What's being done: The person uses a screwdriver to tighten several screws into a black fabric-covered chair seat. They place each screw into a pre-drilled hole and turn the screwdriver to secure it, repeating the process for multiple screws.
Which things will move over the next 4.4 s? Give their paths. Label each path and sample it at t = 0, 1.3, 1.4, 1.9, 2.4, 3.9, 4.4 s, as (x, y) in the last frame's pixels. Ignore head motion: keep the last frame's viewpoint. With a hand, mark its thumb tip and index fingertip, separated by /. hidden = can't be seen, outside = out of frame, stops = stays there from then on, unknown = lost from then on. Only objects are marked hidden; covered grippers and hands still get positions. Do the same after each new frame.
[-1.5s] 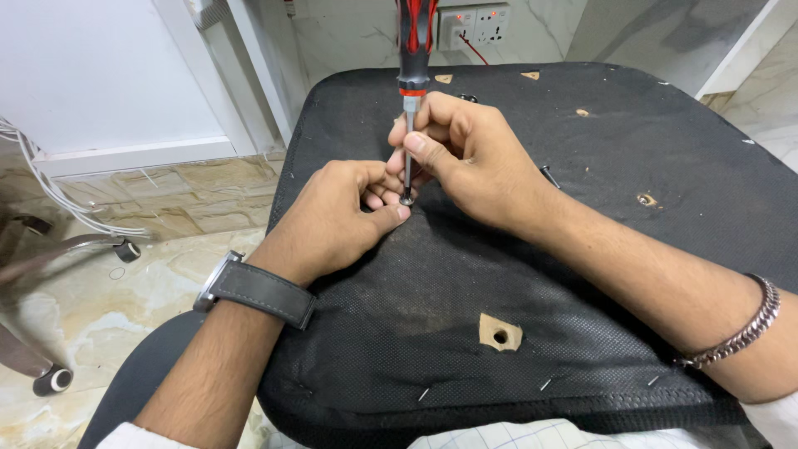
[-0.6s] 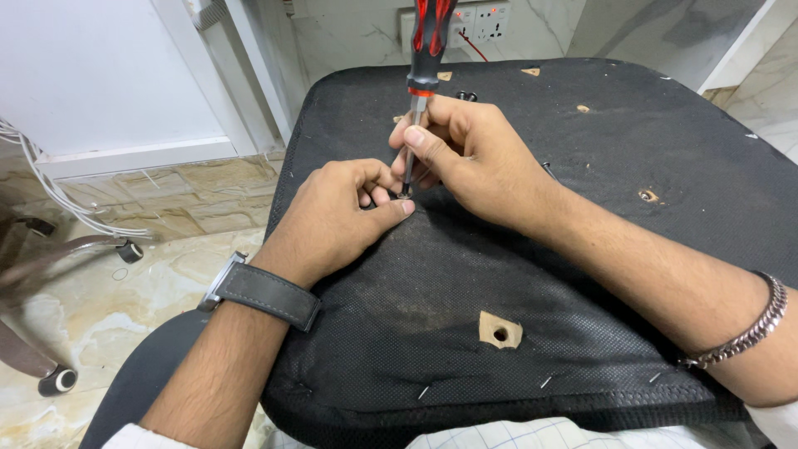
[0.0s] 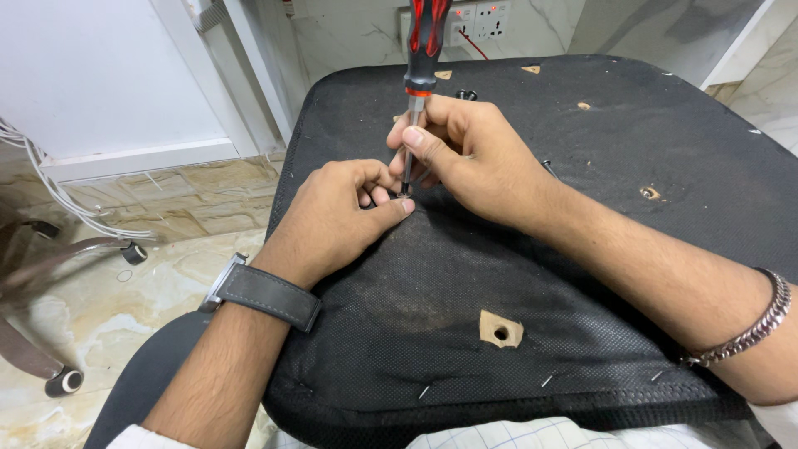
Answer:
left hand: (410, 211)/(392, 210) (412, 212)/(395, 200) (414, 210)/(396, 199) (410, 212)/(395, 201) (410, 211)/(397, 203) (410, 209)/(395, 204) (411, 211)/(403, 197)
right hand: (407, 133)/(395, 143) (405, 135)/(395, 142) (405, 138)/(395, 143) (401, 141)/(386, 142) (401, 141)/(402, 151) (403, 141)/(395, 142) (402, 148)/(395, 152)

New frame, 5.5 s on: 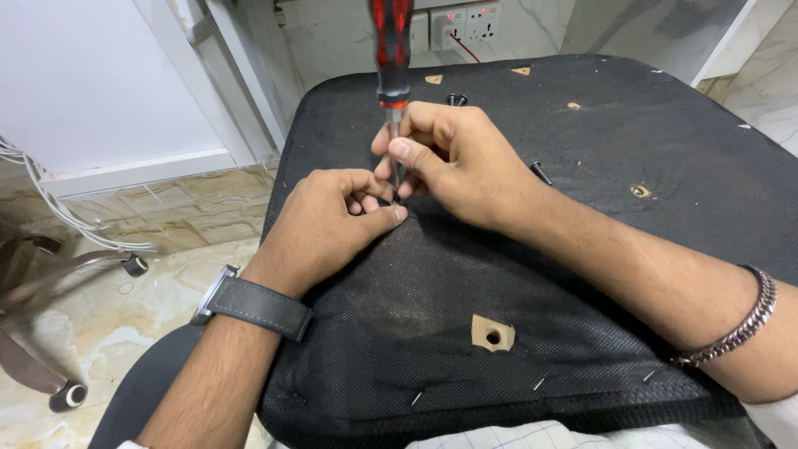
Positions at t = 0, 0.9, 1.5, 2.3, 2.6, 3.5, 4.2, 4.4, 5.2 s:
red and black screwdriver: (394, 96) (405, 96) (398, 100) (412, 100) (394, 97) (401, 105) (394, 101) (391, 111) (394, 104)

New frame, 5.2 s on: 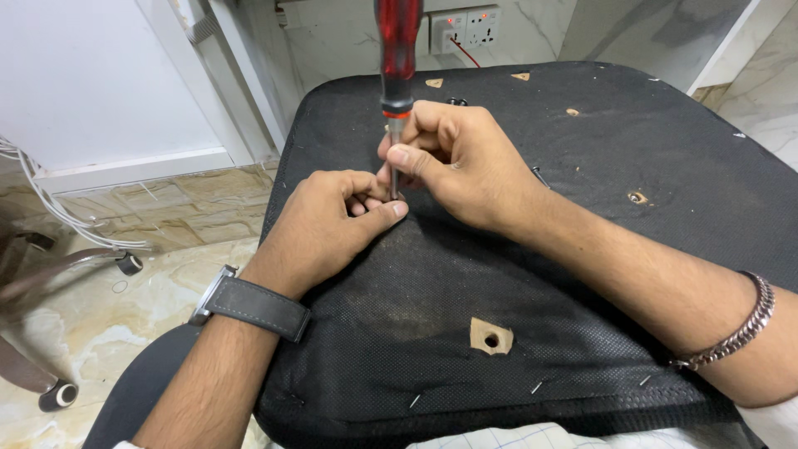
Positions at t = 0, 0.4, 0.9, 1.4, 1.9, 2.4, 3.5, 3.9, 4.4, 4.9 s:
red and black screwdriver: (397, 106) (400, 105) (399, 108) (395, 111) (418, 119) (405, 110) (384, 120) (393, 121) (391, 117) (398, 113)
right hand: (391, 150)/(394, 157) (389, 146)/(387, 148) (392, 147)/(387, 151) (388, 151)/(393, 155) (386, 167)/(393, 162) (390, 152)/(376, 144) (381, 162)/(392, 168) (386, 164)/(391, 167) (387, 160)/(385, 163) (390, 156)/(373, 150)

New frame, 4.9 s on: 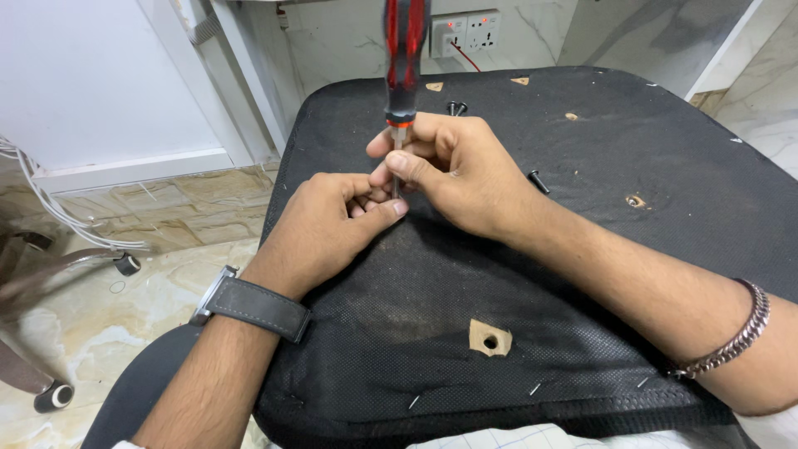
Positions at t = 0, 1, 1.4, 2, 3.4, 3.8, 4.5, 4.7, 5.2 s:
red and black screwdriver: (400, 116) (400, 118) (398, 115) (389, 128) (397, 121) (382, 136) (385, 121) (382, 129) (374, 130)
left hand: (402, 210)/(390, 212) (402, 216)/(392, 216) (400, 213)/(386, 221) (401, 214)/(387, 221) (399, 214)/(386, 213) (397, 215)/(381, 220) (396, 214)/(385, 215) (397, 220)/(387, 213) (393, 226)/(381, 216)
right hand: (392, 158)/(376, 153) (390, 160)/(380, 159) (388, 163)/(389, 167) (386, 168)/(398, 174) (391, 165)/(372, 171) (378, 178)/(382, 185) (388, 158)/(387, 169) (381, 165)/(384, 169) (380, 168)/(389, 177)

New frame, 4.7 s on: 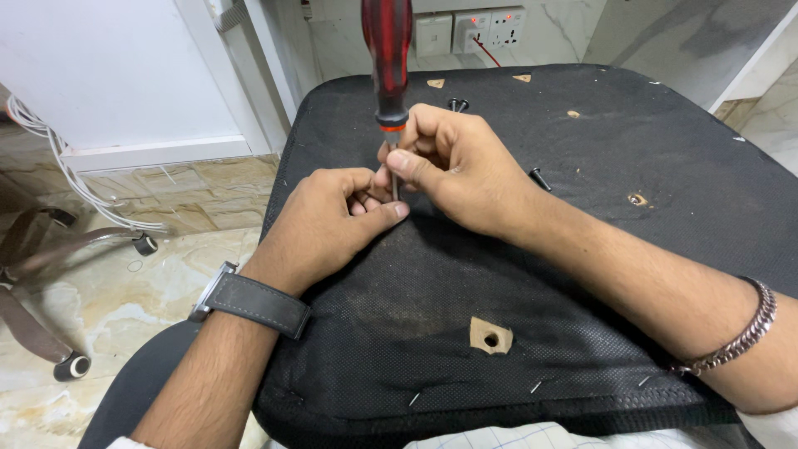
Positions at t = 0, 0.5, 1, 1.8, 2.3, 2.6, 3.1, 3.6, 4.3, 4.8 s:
red and black screwdriver: (391, 118) (383, 120) (392, 120) (384, 114) (393, 114) (395, 116) (400, 120) (402, 121) (388, 126) (409, 120)
right hand: (389, 156)/(392, 160) (388, 159)/(396, 169) (387, 160)/(397, 164) (385, 162)/(381, 172) (390, 160)/(393, 170) (390, 164)/(390, 166) (388, 165)/(390, 160) (388, 160)/(397, 160) (373, 168)/(390, 166) (387, 170)/(400, 168)

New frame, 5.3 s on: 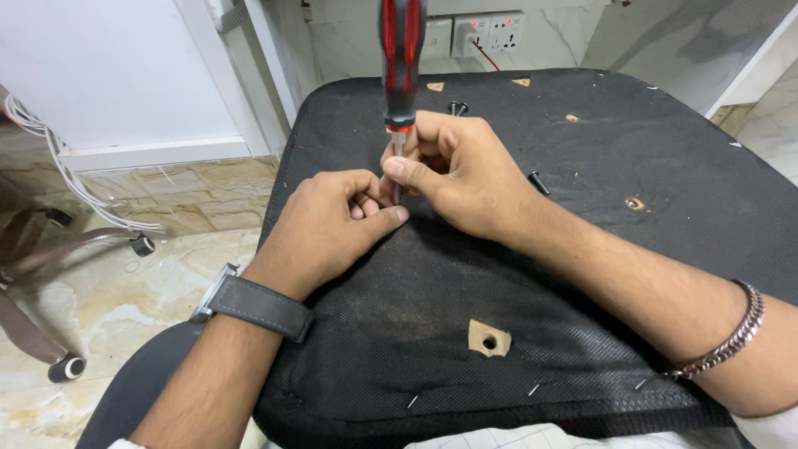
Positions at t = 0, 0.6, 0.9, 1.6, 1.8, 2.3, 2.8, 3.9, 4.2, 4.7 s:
red and black screwdriver: (399, 120) (537, 80) (557, 103) (566, 95) (595, 88) (605, 88) (584, 86) (613, 97) (608, 96) (588, 96)
dark metal screw: (537, 182) hidden hidden hidden hidden (491, 255) (498, 245) (405, 225) (437, 247) (461, 269)
left hand: (401, 219)/(384, 218) (553, 223)/(530, 174) (554, 220)/(539, 181) (491, 282)/(495, 271) (490, 269)/(493, 269) (532, 304)/(502, 271) (519, 273)/(513, 247) (431, 244)/(444, 225) (422, 257)/(438, 250) (459, 295)/(464, 279)
right hand: (390, 165)/(395, 172) (549, 110)/(538, 131) (570, 131)/(554, 152) (579, 116)/(566, 145) (610, 100)/(599, 136) (584, 108)/(589, 147) (561, 111)/(566, 151) (575, 149)/(579, 163) (578, 145)/(582, 164) (563, 144)/(566, 165)

